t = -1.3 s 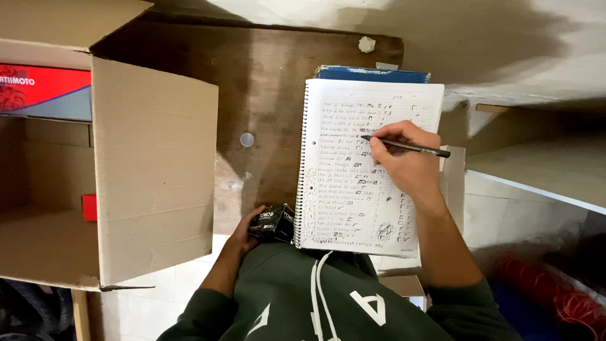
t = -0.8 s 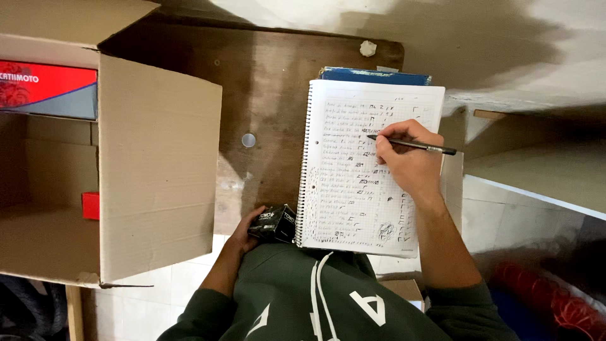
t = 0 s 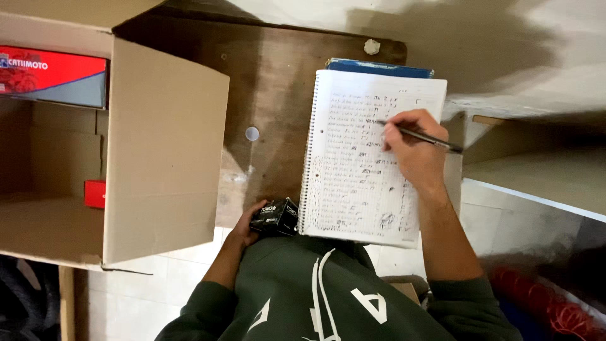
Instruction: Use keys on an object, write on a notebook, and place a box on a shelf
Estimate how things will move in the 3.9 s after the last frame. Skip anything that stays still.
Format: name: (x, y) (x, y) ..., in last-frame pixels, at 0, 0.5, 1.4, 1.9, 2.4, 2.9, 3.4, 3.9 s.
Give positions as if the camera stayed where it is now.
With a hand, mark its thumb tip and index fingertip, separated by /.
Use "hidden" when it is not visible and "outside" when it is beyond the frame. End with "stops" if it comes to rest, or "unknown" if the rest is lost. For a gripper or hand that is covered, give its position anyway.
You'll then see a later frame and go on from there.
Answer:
black pen: (419, 135) (385, 144) hidden hidden hidden hidden hidden hidden
small black TOWO box: (276, 217) (271, 246) outside outside outside outside outside outside
left hand: (265, 201)/(275, 204) (257, 224)/(268, 227) outside outside outside outside outside outside
right hand: (387, 126)/(389, 123) (403, 165)/(404, 156) outside outside outside outside outside outside

